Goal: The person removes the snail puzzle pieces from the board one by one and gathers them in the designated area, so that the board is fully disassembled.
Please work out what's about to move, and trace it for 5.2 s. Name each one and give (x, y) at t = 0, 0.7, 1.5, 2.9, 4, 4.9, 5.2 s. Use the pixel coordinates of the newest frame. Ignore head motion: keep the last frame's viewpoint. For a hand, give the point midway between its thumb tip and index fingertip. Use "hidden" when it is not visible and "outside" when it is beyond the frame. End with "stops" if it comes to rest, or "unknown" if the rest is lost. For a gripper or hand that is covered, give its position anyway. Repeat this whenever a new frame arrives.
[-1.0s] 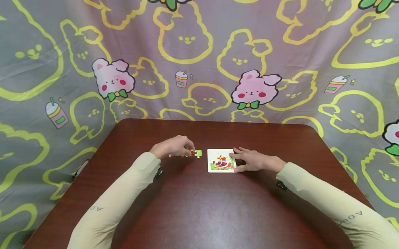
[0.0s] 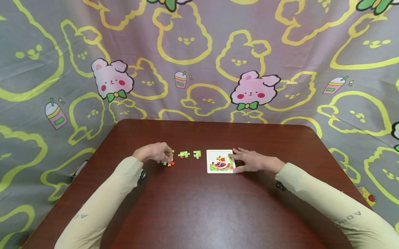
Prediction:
left hand: (169, 162) (169, 162) (170, 159) (211, 150) (219, 157) stops

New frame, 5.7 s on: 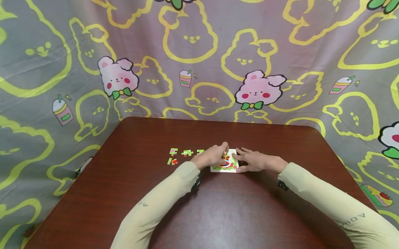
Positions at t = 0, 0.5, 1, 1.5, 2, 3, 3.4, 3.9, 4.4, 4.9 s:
multicolored puzzle center piece: (225, 158) (224, 159) (222, 158) (215, 154) (205, 155) (187, 162) stops
left hand: (226, 157) (225, 159) (224, 157) (216, 151) (208, 151) (188, 158) (187, 160) (186, 160) (187, 160) (193, 155)

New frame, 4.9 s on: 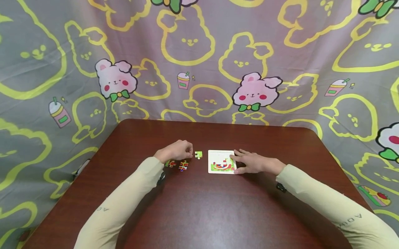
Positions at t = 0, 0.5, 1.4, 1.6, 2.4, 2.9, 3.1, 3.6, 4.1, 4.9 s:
green and white puzzle edge piece: (231, 161) (231, 161) (231, 161) (231, 161) (231, 161) (230, 160) (230, 160) (230, 160) (227, 159) (208, 157)
left hand: (191, 157) (207, 155) (226, 160) (228, 162) (229, 162) (230, 161) (228, 162) (227, 159) (226, 158) (207, 156)

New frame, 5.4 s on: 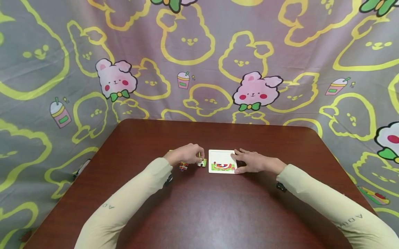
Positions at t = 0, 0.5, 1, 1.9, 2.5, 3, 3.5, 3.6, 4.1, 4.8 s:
left hand: (201, 162) (200, 165) (198, 165) (201, 163) (214, 160) (218, 162) (216, 163) stops

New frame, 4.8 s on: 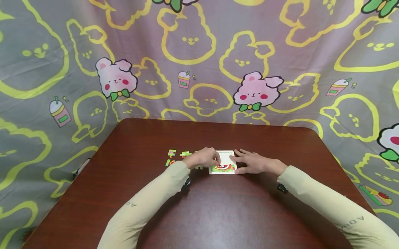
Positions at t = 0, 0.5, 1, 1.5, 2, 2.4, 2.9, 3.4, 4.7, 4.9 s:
green puzzle corner piece: (215, 168) (214, 166) (205, 163) (192, 165) (185, 167) (175, 172) (167, 178) stops
left hand: (218, 165) (218, 161) (207, 158) (194, 162) (187, 164) (177, 169) (169, 175) (166, 174) (199, 157) (207, 156)

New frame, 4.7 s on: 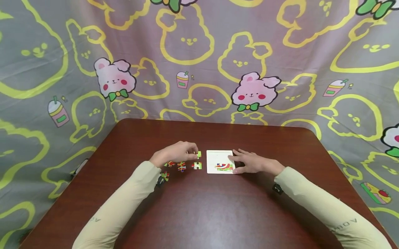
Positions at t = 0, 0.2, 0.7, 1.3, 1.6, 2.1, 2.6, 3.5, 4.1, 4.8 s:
left hand: (197, 157) (206, 155) (218, 157) (224, 164) (224, 164) (221, 166) (224, 166) (225, 164) (225, 164) (217, 160)

